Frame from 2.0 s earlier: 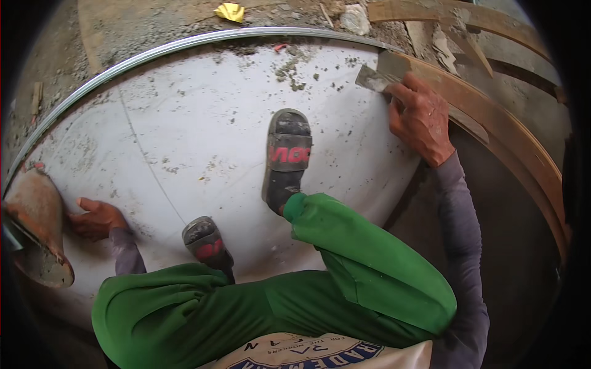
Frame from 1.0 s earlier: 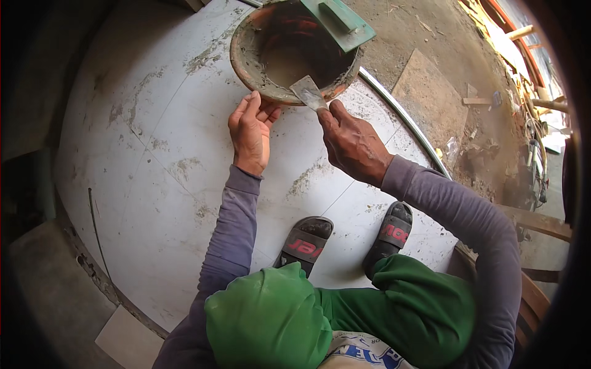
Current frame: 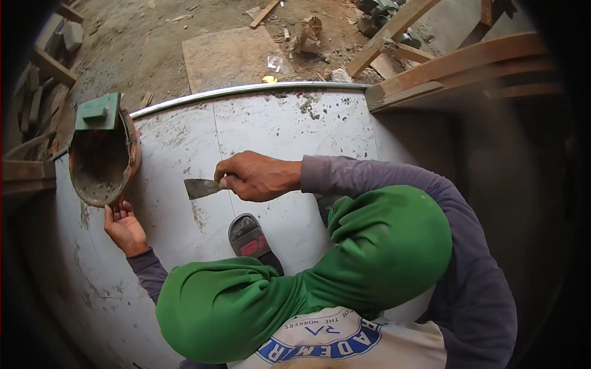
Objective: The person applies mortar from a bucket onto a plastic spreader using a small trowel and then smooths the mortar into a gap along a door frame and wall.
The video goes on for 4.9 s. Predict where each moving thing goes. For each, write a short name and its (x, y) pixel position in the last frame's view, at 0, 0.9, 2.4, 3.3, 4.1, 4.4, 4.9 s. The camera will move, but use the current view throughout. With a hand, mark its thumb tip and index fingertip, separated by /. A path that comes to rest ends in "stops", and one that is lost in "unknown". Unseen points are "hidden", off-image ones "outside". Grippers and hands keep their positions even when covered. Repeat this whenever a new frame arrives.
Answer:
small metal trowel with wooden handle: (216, 186) (314, 148) (396, 121) (368, 126) (379, 139) (389, 134) (393, 136)
left hand: (105, 205)/(109, 198) (231, 231)/(253, 228) (262, 147)/(289, 192) (316, 147)/(307, 153) (288, 140)/(278, 141) (265, 141)/(257, 142) (246, 142)/(239, 146)
right hand: (227, 183)/(223, 184) (319, 155)/(315, 155) (392, 121)/(403, 105) (370, 136)/(371, 128) (381, 144)/(376, 144) (392, 133)/(383, 135) (396, 138)/(387, 138)

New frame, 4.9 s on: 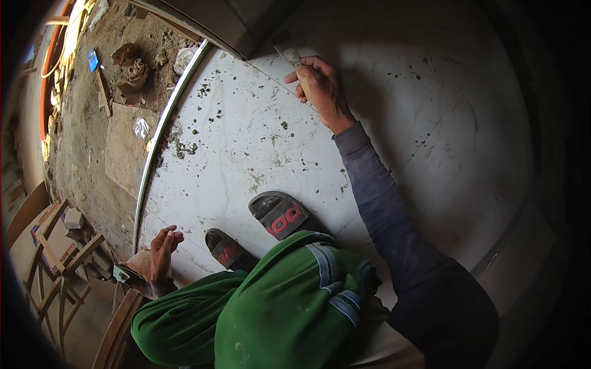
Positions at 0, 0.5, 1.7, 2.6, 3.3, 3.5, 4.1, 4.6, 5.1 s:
small metal trowel with wooden handle: (296, 65) (281, 61) (277, 56) (273, 54) (284, 70) (281, 65) stops
right hand: (301, 66)/(294, 74) (280, 69)/(279, 76) (280, 70)/(280, 63) (278, 70)/(278, 65) (280, 61)/(279, 73) (279, 60)/(278, 71) (285, 57)/(284, 69) (284, 54)/(281, 65) (280, 66)/(290, 72)

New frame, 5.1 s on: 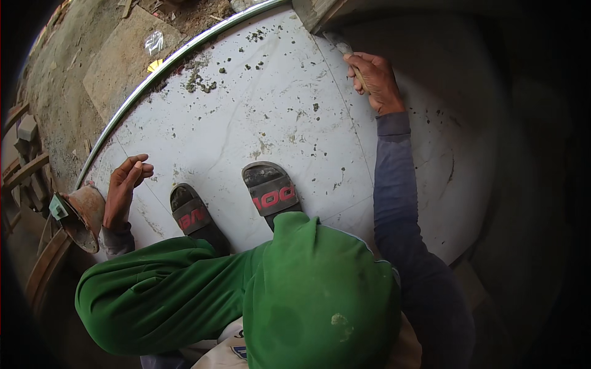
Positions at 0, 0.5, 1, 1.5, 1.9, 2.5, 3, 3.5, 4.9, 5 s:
small metal trowel with wooden handle: (348, 54) (350, 51) (361, 59) (311, 70) (310, 54) (307, 43) (299, 46) (300, 40) stops
left hand: (140, 163)/(148, 158) (142, 165)/(150, 160) (143, 162)/(153, 157) (158, 162)/(166, 158) (172, 170)/(181, 173) stops
right hand: (346, 56)/(348, 65) (349, 51)/(348, 62) (363, 61)/(357, 67) (318, 65)/(312, 65) (317, 50)/(313, 48) (319, 40)/(313, 38) (309, 44)/(304, 41) (312, 38)/(307, 34) stops

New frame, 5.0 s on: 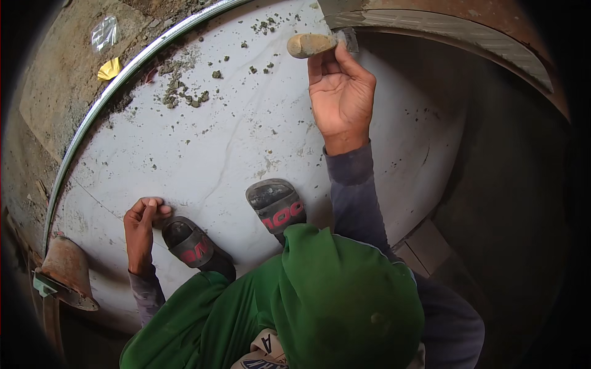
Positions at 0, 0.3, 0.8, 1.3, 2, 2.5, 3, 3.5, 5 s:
small metal trowel with wooden handle: (327, 42) (341, 63) (360, 81) (360, 65) (376, 69) (344, 60) (370, 65) (269, 107) (271, 119)
left hand: (152, 198)/(162, 204) (151, 196)/(160, 202) (145, 191)/(155, 200) (144, 206)/(151, 210) (145, 207)/(152, 209) (144, 207)/(150, 209) (145, 208)/(151, 208) (152, 198)/(160, 197) (152, 197)/(161, 203)
right hand: (345, 46)/(338, 35) (364, 64)/(351, 54) (370, 70)/(361, 75) (373, 56)/(360, 60) (391, 64)/(375, 65) (355, 73)/(356, 81) (378, 78)/(378, 82) (284, 116)/(274, 106) (277, 132)/(270, 125)

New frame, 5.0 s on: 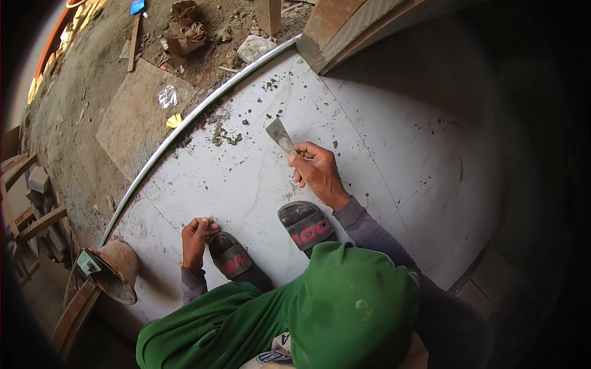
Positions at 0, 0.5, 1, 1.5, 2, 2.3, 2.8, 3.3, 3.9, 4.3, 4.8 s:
small metal trowel with wooden handle: (291, 152) (318, 142) (311, 156) (314, 154) (317, 154) (320, 155) (280, 158) (204, 180) (213, 137) (211, 148) (214, 164)
green plastic spreader: (89, 263) (89, 263) (89, 263) (91, 261) (86, 245) (102, 178) (185, 171) (190, 173) (198, 175) (198, 175) (189, 170)
left hand: (204, 217)/(211, 224) (186, 207)/(189, 206) (192, 202)/(193, 216) (88, 270)/(98, 276) (84, 267)/(82, 253) (88, 211)/(87, 173) (175, 181)/(174, 150) (179, 182)/(170, 157) (184, 182)/(177, 154) (181, 180)/(174, 153) (180, 178)/(168, 154)
right hand: (290, 157)/(289, 155) (320, 149)/(320, 140) (317, 163)/(313, 150) (309, 142)/(305, 129) (328, 151)/(325, 140) (356, 146)/(354, 134) (295, 172)/(291, 153) (212, 197)/(195, 175) (225, 164)/(216, 143) (223, 169)/(211, 148) (225, 183)/(206, 159)

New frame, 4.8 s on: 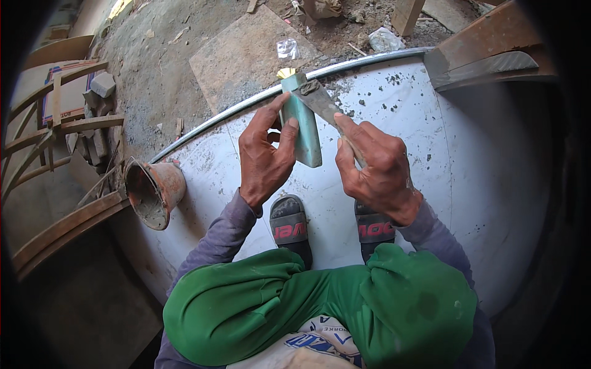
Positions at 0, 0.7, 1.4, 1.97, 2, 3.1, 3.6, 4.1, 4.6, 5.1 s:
small metal trowel with wooden handle: (339, 125) (362, 116) (328, 138) (339, 134) (338, 137) (342, 130) (330, 146) (335, 167) (348, 149) (340, 160)
green plastic spreader: (302, 122) (314, 126) (305, 129) (303, 132) (302, 131) (298, 132) (304, 139) (265, 115) (271, 117) (262, 110)
left hand: (294, 124)/(290, 97) (294, 137)/(301, 115) (298, 132)/(294, 109) (294, 133)/(294, 114) (293, 132)/(292, 113) (289, 138)/(283, 105) (299, 142)/(296, 112) (260, 117)/(258, 109) (271, 122)/(269, 102) (257, 115)/(252, 92)
right hand: (347, 146)/(340, 116) (374, 138)/(365, 120) (339, 159)/(333, 135) (352, 156)/(346, 128) (351, 159)/(345, 132) (353, 148)/(346, 127) (339, 159)/(328, 135) (354, 181)/(336, 157) (363, 165)/(351, 143) (354, 175)/(342, 153)

